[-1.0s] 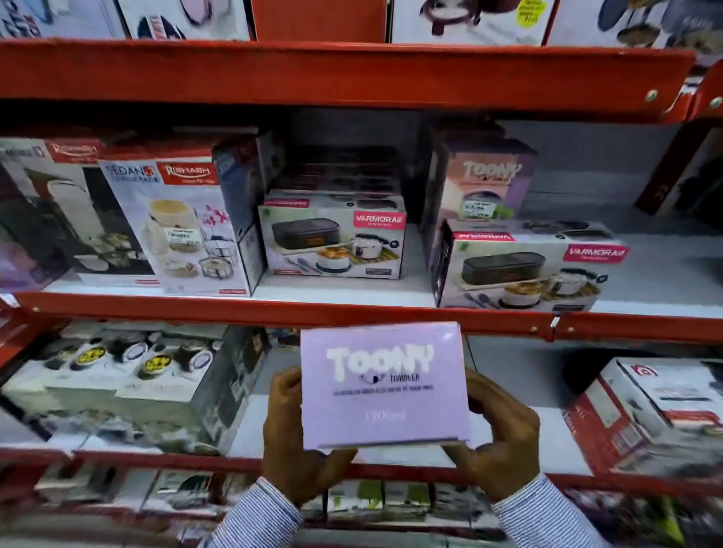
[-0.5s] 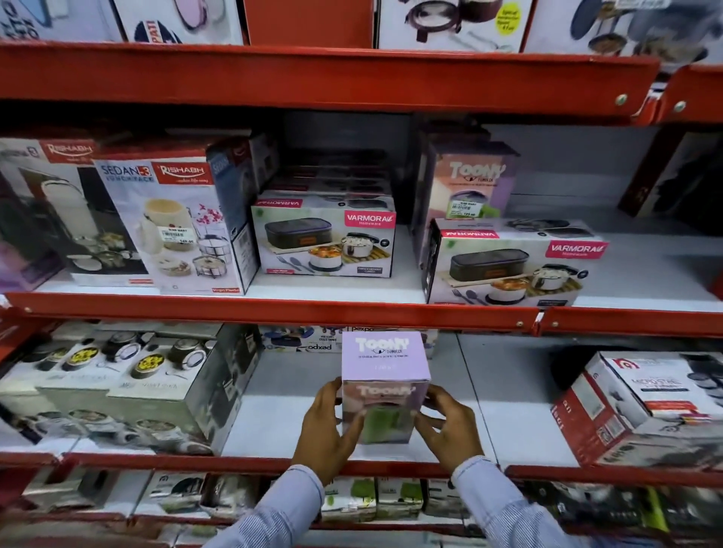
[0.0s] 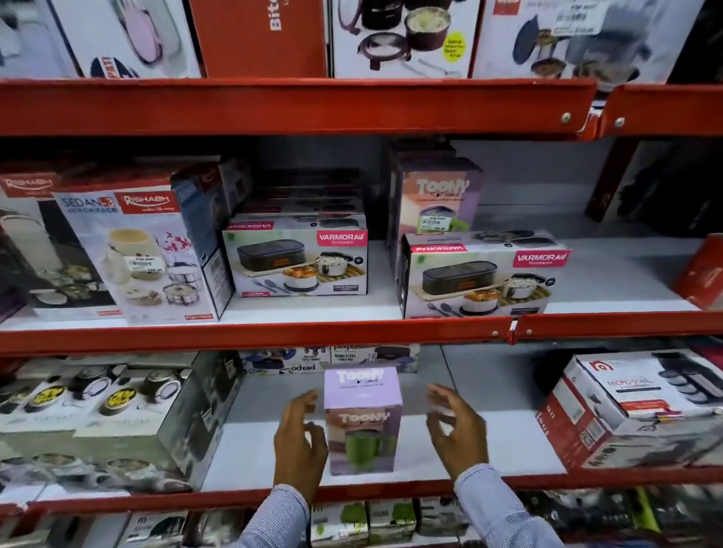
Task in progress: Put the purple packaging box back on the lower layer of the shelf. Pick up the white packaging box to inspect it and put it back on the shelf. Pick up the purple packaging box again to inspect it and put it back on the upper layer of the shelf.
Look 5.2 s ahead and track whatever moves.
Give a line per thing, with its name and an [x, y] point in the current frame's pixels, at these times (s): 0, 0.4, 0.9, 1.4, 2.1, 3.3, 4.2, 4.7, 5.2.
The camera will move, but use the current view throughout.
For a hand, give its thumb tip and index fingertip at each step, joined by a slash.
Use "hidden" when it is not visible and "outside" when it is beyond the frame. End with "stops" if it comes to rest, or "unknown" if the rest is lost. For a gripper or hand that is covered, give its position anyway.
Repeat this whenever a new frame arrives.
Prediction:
purple Toony tumbler box: [363, 420] [363, 420] [363, 420] [363, 420] [363, 420] [374, 395] [472, 247] [465, 250] [465, 250]
white Varmora lunch box carton: [482, 276] [482, 276] [444, 224] [300, 264] [292, 280] stops
left hand: [310, 429]/[316, 395] [420, 300]/[389, 271] [364, 246]/[343, 207] [237, 284]/[218, 265] [237, 311]/[215, 285] [353, 422]/[330, 379] [449, 254]/[419, 217] [448, 245]/[417, 222] [446, 246]/[412, 222]
right hand: [431, 415]/[427, 387] [539, 290]/[571, 271] [535, 247]/[550, 213] [380, 282]/[385, 256] [367, 297]/[371, 274] [407, 414]/[413, 371] [496, 254]/[504, 217] [493, 250]/[497, 221] [493, 249]/[496, 220]

